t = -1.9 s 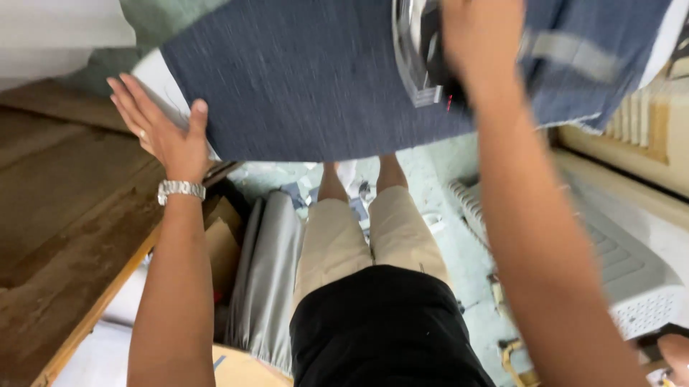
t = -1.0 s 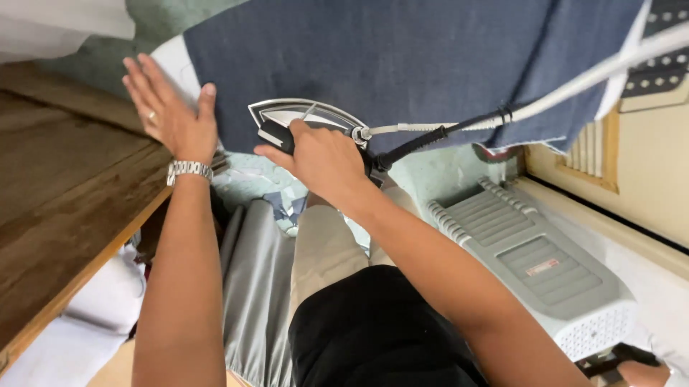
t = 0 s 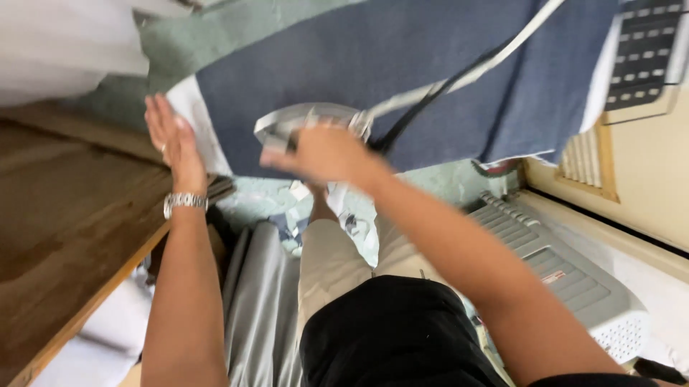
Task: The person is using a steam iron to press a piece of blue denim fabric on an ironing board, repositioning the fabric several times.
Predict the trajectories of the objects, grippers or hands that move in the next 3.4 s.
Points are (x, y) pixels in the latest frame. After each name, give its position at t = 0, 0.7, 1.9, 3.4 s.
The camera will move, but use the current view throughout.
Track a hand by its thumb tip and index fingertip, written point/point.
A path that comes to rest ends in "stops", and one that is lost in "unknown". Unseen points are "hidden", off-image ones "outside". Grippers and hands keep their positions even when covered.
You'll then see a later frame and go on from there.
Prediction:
steam iron: (312, 131) (666, 90) hidden (647, 63)
left hand: (185, 118)/(157, 96) (361, 117)/(323, 82) (323, 69)/(290, 33) (319, 125)/(283, 102)
right hand: (260, 162)/(303, 163) (682, 42)/(672, 103) (567, 55)/(560, 40) outside/(668, 33)

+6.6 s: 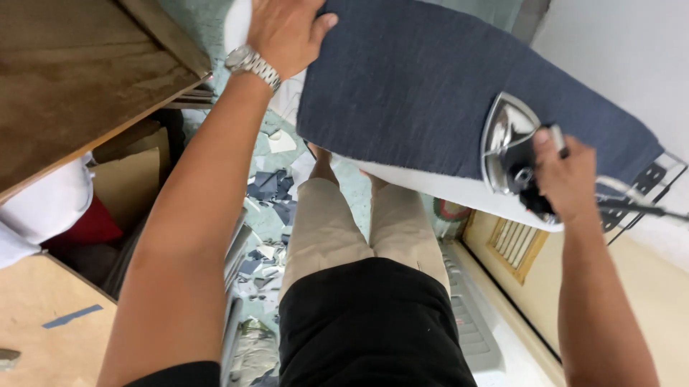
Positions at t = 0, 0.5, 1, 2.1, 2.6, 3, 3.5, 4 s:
steam iron: (519, 156) (463, 161) (463, 152) (493, 73) (370, 127) (533, 203) (653, 213) (677, 226)
blue denim fabric: (447, 95) (447, 95) (447, 95) (447, 95) (447, 95) (425, 91) (461, 105) (587, 194)
right hand: (535, 129)/(536, 163) (455, 157)/(470, 164) (454, 148)/(464, 151) (469, 51)/(505, 67) (340, 167)/(368, 147) (537, 191)/(534, 203) (683, 184)/(652, 201) (593, 169)/(628, 144)

